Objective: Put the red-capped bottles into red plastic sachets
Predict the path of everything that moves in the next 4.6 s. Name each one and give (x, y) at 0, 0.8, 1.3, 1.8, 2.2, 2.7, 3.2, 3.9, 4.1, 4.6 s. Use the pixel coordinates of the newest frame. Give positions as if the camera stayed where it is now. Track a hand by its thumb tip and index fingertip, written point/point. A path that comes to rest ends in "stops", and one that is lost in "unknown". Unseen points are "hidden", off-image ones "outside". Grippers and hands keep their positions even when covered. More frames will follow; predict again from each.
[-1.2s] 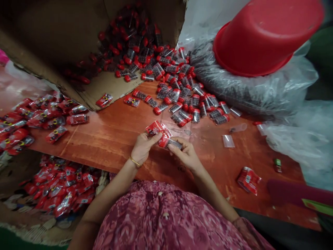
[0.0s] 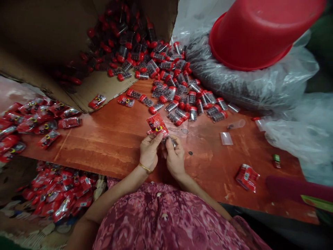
red plastic sachet: (158, 126) (157, 128) (157, 126) (156, 129) (154, 128) (154, 127) (157, 122) (154, 122) (160, 120) (162, 125)
left hand: (164, 134)/(161, 135) (157, 126)/(157, 131) (159, 125)/(157, 130) (162, 130)/(160, 133) (164, 131)/(162, 132) (163, 132)/(163, 134) (166, 134)/(168, 138) (168, 129)/(170, 130) (173, 134)/(174, 136) (172, 133)/(177, 135)
right hand: (169, 140)/(167, 139) (170, 140)/(166, 139) (171, 149)/(166, 139) (169, 146)/(164, 136) (167, 144)/(164, 134) (167, 143)/(167, 138) (167, 140)/(163, 141) (163, 143)/(160, 139) (166, 140)/(162, 141) (167, 143)/(162, 144)

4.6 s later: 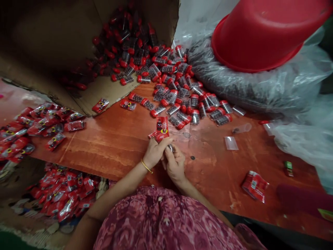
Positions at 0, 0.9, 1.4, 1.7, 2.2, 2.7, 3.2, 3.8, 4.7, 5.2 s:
red-capped bottle: (169, 147) (171, 142) (184, 142) (190, 137) (192, 133) (193, 133) (191, 144) (181, 150) (188, 149) (182, 151)
red plastic sachet: (162, 128) (161, 125) (149, 118) (163, 141) (168, 149) (163, 139) stops
left hand: (172, 137)/(177, 139) (169, 133)/(173, 136) (150, 122)/(146, 120) (163, 138)/(164, 141) (172, 150)/(171, 147) (166, 139)/(165, 142) (163, 139)/(165, 143) (166, 142)/(167, 142) (164, 142)/(164, 145) (164, 141)/(164, 145)
right hand: (167, 147)/(162, 148) (168, 143)/(165, 142) (184, 144)/(185, 144) (190, 134)/(194, 138) (174, 144)/(171, 146) (191, 131)/(197, 138) (194, 145)/(193, 141) (183, 153)/(183, 147) (188, 155)/(192, 146) (182, 156)/(184, 150)

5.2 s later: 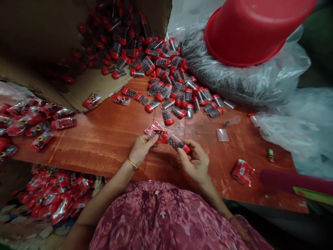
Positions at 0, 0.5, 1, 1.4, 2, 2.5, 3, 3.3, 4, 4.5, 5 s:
red-capped bottle: (178, 144) (177, 145) (175, 144) (173, 145) (173, 144) (168, 145) (157, 136) (152, 136) (103, 134) (73, 133) (73, 133)
red plastic sachet: (158, 136) (158, 137) (157, 138) (155, 137) (155, 138) (154, 134) (153, 134) (150, 135) (103, 133) (73, 133) (73, 133)
left hand: (161, 136)/(161, 139) (160, 137)/(159, 142) (160, 137)/(159, 138) (158, 136)/(159, 137) (159, 138)/(159, 138) (166, 137)/(162, 138) (162, 136)/(163, 137) (159, 140)/(160, 139) (114, 134)/(113, 139) (142, 135)/(141, 129) (154, 130)/(156, 129)
right hand: (179, 149)/(180, 144) (177, 151)/(178, 143) (175, 150)/(176, 142) (174, 152)/(174, 144) (174, 150)/(174, 143) (168, 148)/(167, 144) (163, 145)/(164, 137) (158, 145)/(156, 137) (137, 141)/(137, 135) (166, 126)/(165, 119) (167, 130)/(166, 124)

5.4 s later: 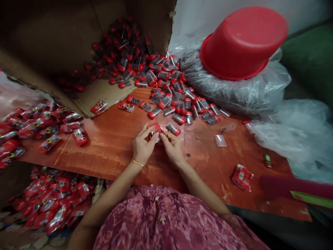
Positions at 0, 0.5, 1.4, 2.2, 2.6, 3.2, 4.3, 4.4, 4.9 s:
red-capped bottle: (173, 128) (173, 128) (179, 141) (178, 153) (175, 148) (171, 141) (90, 121) stops
red plastic sachet: (156, 132) (153, 136) (158, 138) (161, 139) (165, 137) (162, 132) (90, 121) stops
left hand: (157, 134)/(156, 128) (156, 135)/(155, 139) (158, 136)/(156, 142) (165, 136)/(164, 140) (170, 141)/(168, 139) (171, 138)/(168, 139) (152, 135)/(149, 129) (161, 139)/(160, 133) (159, 131)/(161, 127)
right hand: (161, 133)/(158, 137) (165, 131)/(163, 128) (180, 144)/(178, 140) (174, 157)/(179, 163) (172, 152)/(174, 157) (166, 144)/(166, 149) (168, 134)/(167, 133) (166, 135)/(166, 134) (163, 132)/(161, 132)

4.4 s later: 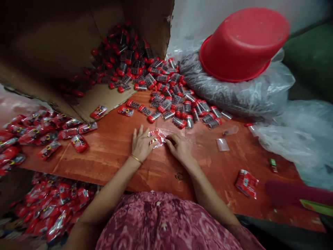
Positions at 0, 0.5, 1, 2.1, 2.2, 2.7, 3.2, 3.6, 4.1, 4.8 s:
red-capped bottle: (179, 122) (179, 122) (179, 121) (189, 144) (188, 149) (177, 155) (177, 148) (179, 148) (176, 147) (167, 144)
red plastic sachet: (157, 138) (162, 136) (158, 138) (158, 140) (160, 140) (166, 143) (168, 140) (169, 138) (166, 138) (162, 139)
left hand: (161, 144)/(160, 138) (159, 136)/(160, 132) (159, 135)/(154, 139) (162, 137)/(161, 142) (164, 140)/(162, 144) (169, 147)/(168, 149) (172, 154)/(171, 151) (173, 145)/(170, 145) (174, 145)/(171, 145) (171, 143)/(170, 146)
right hand: (166, 139)/(166, 138) (162, 137)/(160, 137) (169, 128)/(168, 126) (186, 148)/(185, 142) (182, 152)/(180, 149) (171, 160)/(173, 160) (171, 153)/(170, 147) (171, 152)/(169, 144) (169, 151)/(173, 148) (165, 150)/(166, 153)

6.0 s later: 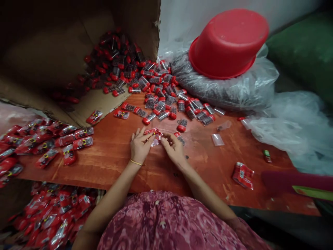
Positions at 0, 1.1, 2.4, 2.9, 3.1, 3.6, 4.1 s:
red-capped bottle: (180, 138) (178, 151) (170, 151) (169, 148) (168, 146) (164, 149) (163, 150)
red plastic sachet: (156, 137) (156, 137) (158, 139) (157, 140) (154, 140) (148, 141) (148, 140)
left hand: (154, 137)/(154, 133) (154, 135)/(154, 140) (163, 145)/(161, 143) (161, 144)/(160, 143) (164, 144)/(161, 142) (164, 145)/(166, 146) (161, 142)/(163, 142)
right hand: (161, 139)/(160, 136) (178, 152)/(180, 149) (169, 151)/(171, 150) (170, 148)/(169, 147) (168, 148)/(168, 146) (163, 150)/(164, 150) (162, 153)/(164, 149)

